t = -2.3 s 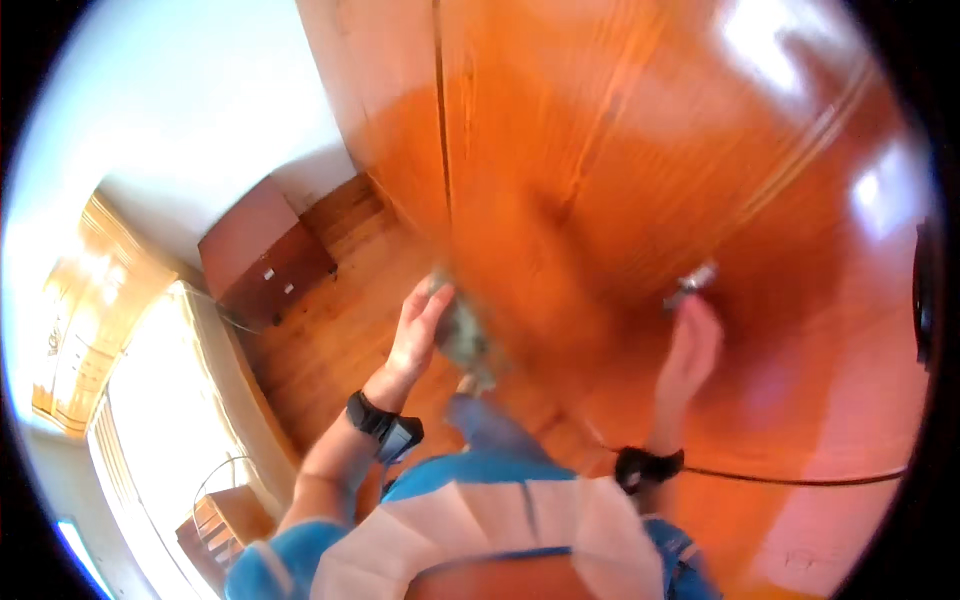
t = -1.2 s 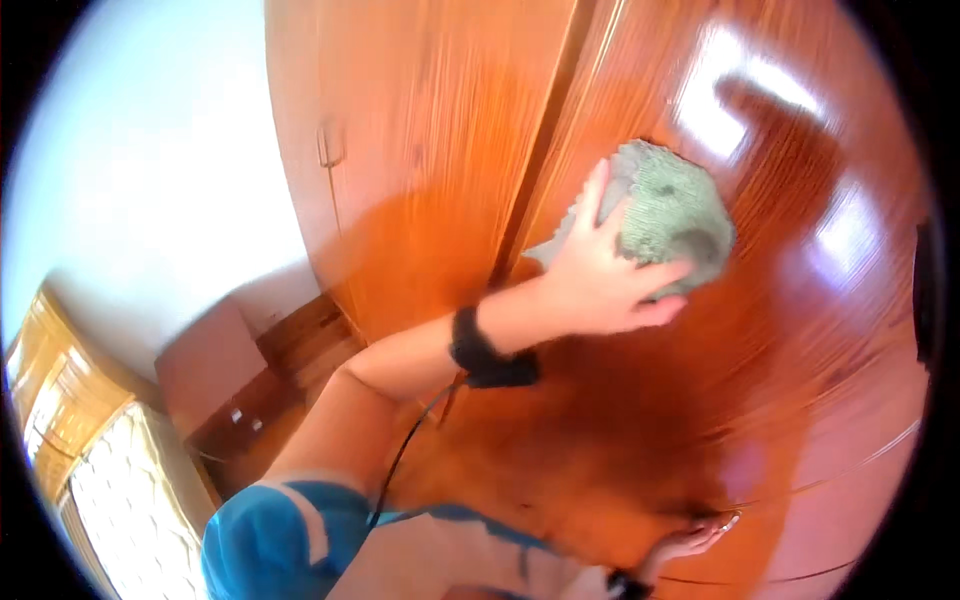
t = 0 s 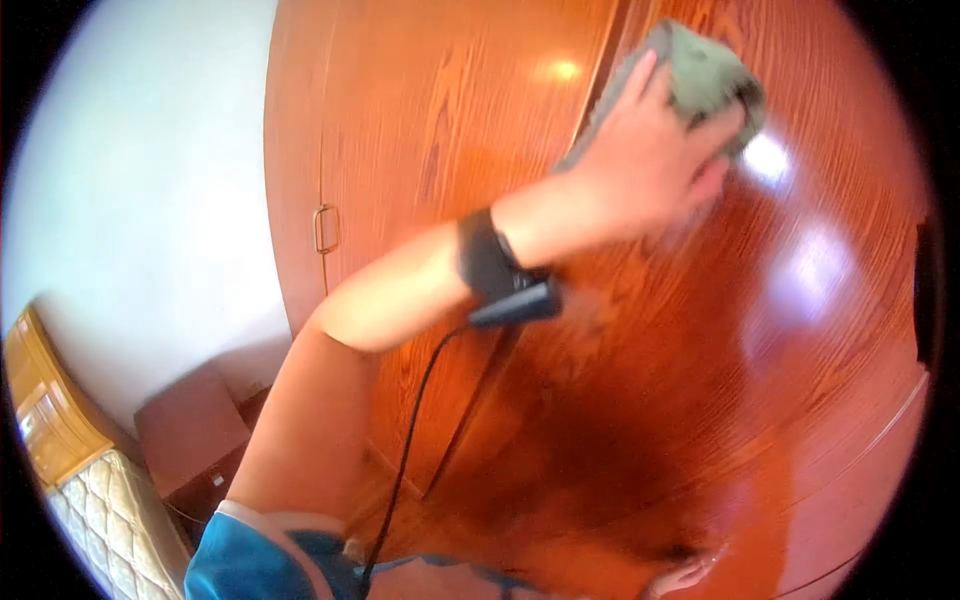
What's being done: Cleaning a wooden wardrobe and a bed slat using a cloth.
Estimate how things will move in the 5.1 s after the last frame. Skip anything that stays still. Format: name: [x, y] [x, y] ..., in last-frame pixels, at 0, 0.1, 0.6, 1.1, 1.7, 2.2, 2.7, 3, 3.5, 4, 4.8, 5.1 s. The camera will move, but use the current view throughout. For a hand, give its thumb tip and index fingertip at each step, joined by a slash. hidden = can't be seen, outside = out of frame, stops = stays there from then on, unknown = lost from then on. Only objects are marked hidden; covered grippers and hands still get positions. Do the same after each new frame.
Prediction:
green cleaning cloth: [696, 87] [668, 26] [605, 37] [544, 237] [537, 235] [489, 357] [500, 333] [507, 318] [580, 108] outside outside outside
left hand: [726, 169]/[735, 133] [686, 85]/[693, 45] outside [535, 251]/[542, 234] [537, 246]/[550, 222] [482, 361]/[483, 355] unknown
right hand: [707, 557]/[724, 546] [708, 554]/[724, 544] [701, 554]/[726, 538] [704, 554]/[725, 543] [709, 548]/[727, 538] [712, 543]/[730, 534] [712, 540]/[730, 531] [712, 543]/[729, 534] [702, 540]/[718, 530] [700, 538]/[712, 528] [701, 546]/[714, 535] [698, 546]/[713, 536]

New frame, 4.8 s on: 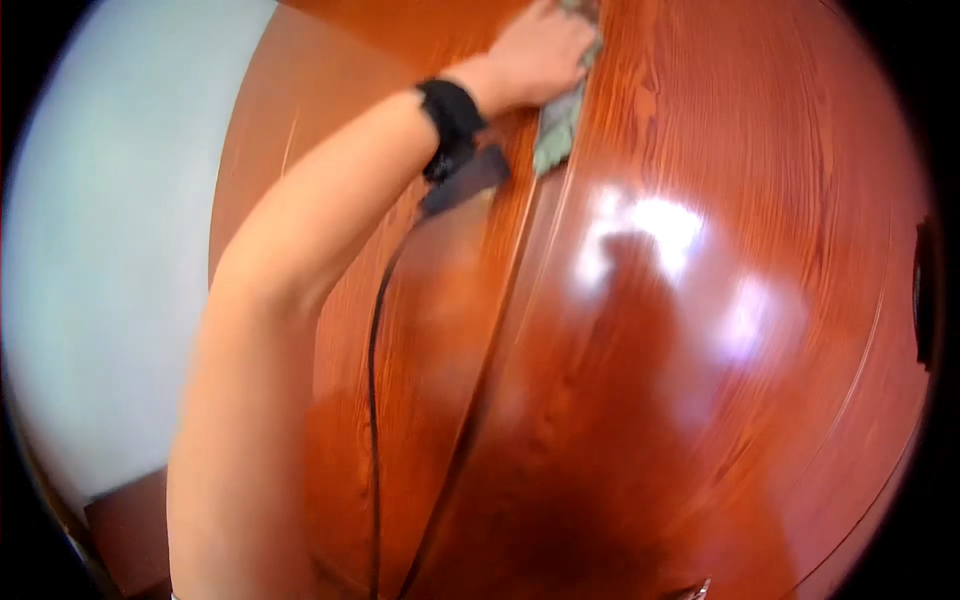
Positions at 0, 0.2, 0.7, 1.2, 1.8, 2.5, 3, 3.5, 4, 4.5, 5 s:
green cleaning cloth: [567, 102] [564, 85] [535, 259] [475, 340] [314, 348] [296, 264] [435, 306] [416, 433] [435, 432] [404, 441] [361, 475]
left hand: [583, 63]/[593, 41] [594, 22]/[596, 21] [530, 267]/[551, 234] [484, 382]/[479, 349] [328, 346]/[309, 325] [302, 250]/[296, 243] [437, 248]/[430, 209] [437, 455]/[434, 439] [451, 431]/[447, 415] [432, 465]/[420, 450] [380, 476]/[360, 456]

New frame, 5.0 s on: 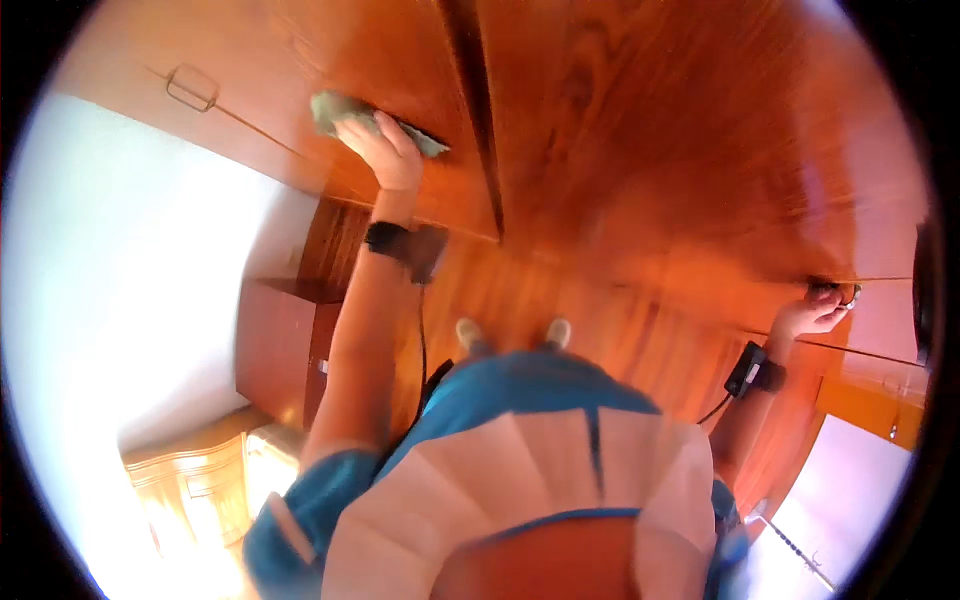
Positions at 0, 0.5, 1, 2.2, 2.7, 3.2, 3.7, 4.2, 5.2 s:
green cleaning cloth: [365, 122] [303, 71] [291, 75] [592, 70] [665, 101] [783, 176] [731, 184] [742, 228] [817, 287]
left hand: [390, 107]/[352, 99] [294, 34]/[242, 28] [338, 79]/[303, 72] [620, 126]/[596, 106] [671, 143]/[680, 123] [772, 204]/[781, 186] [719, 209]/[725, 198] [727, 247]/[736, 242] [800, 287]/[819, 294]
right hand: [838, 292]/[850, 284] [839, 292]/[851, 283] [836, 299]/[849, 289] [834, 327]/[842, 303] [625, 504]/[621, 498] [587, 483]/[585, 478] [589, 482]/[588, 478] [612, 469]/[611, 465] [592, 473]/[589, 467]

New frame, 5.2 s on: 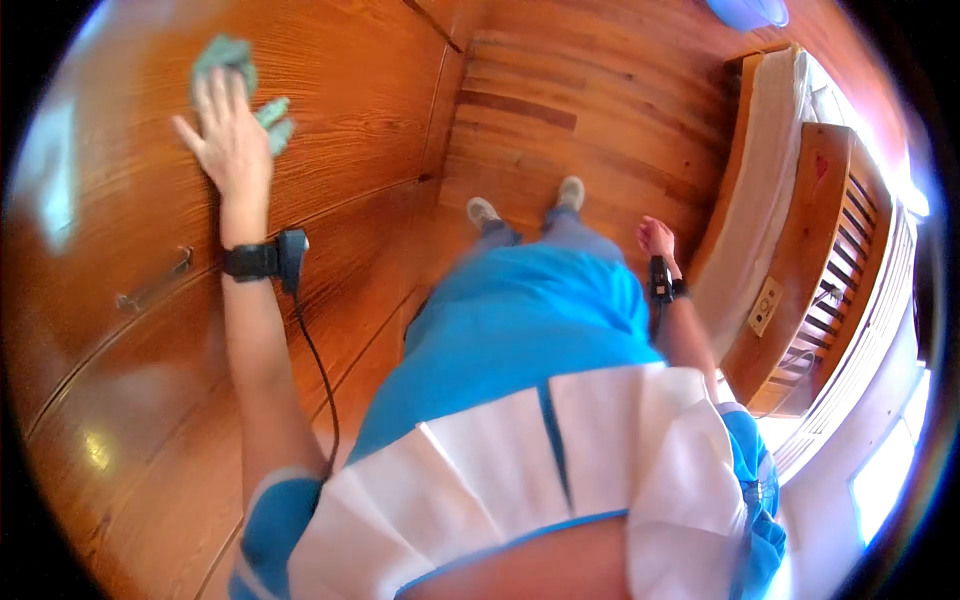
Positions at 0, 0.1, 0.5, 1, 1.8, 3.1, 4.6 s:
green cleaning cloth: [233, 85] [191, 55] [316, 85] [273, 70] [346, 151] outside [375, 30]
left hand: [250, 109]/[239, 71] [212, 71]/[202, 37] [327, 123]/[321, 77] [285, 103]/[279, 66] [341, 176]/[348, 130] outside [370, 41]/[376, 21]
right hand: [650, 212]/[643, 212] [646, 209]/[638, 208] [644, 208]/[635, 206] [648, 209]/[639, 207] [653, 243]/[647, 238] [655, 207]/[648, 204] [648, 252]/[645, 246]

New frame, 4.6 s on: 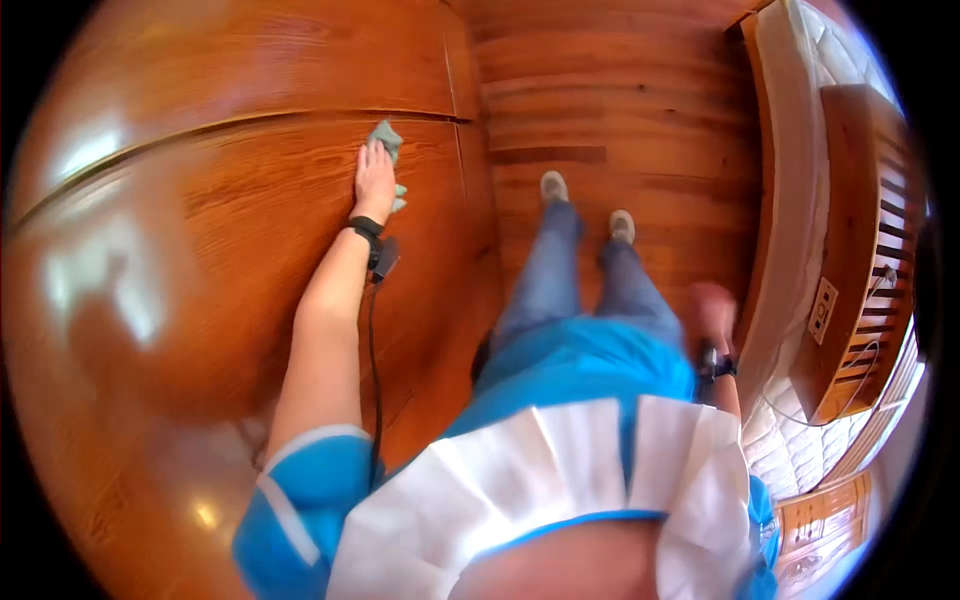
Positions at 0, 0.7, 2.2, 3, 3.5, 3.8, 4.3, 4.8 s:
green cleaning cloth: [387, 153] [410, 146] [486, 316] [748, 206] [774, 107] [835, 147] [895, 205] [903, 253]
left hand: [387, 167]/[384, 143] [413, 157]/[408, 137] [494, 302]/[492, 297] [737, 197]/[751, 183] [776, 99]/[788, 100] [829, 136]/[842, 148] [888, 155]/[893, 163] [856, 102]/[852, 87]
right hand: [700, 289]/[696, 283] [702, 287]/[696, 283] [697, 266]/[694, 267] [748, 219]/[770, 180] [772, 142]/[767, 133] [829, 154]/[841, 147] [894, 205]/[894, 201] [904, 253]/[904, 258]

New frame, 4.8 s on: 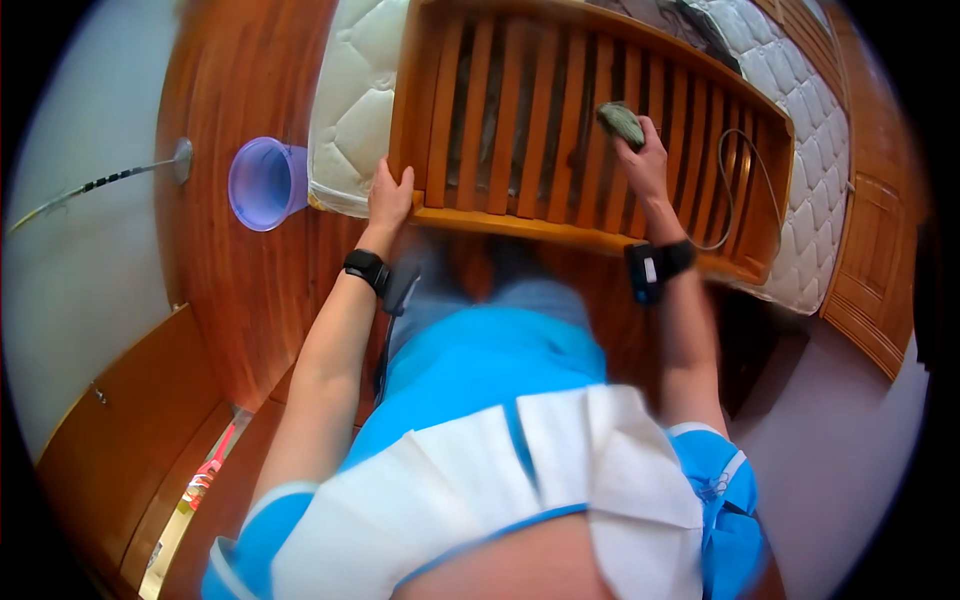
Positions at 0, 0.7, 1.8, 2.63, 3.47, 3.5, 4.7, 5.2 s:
green cleaning cloth: [621, 124] [532, 148] [534, 131] [537, 104] [504, 169] [502, 167] [456, 112] [431, 109]
left hand: [411, 164]/[391, 151] [406, 162]/[389, 148] [405, 178]/[387, 154] [404, 179]/[387, 157] stops
right hand: [620, 127]/[628, 117] [534, 159]/[532, 142] [536, 141]/[539, 123] [540, 112]/[544, 95] [520, 170]/[506, 154] [516, 172]/[501, 156] [464, 91]/[463, 78] [450, 137]/[430, 127]

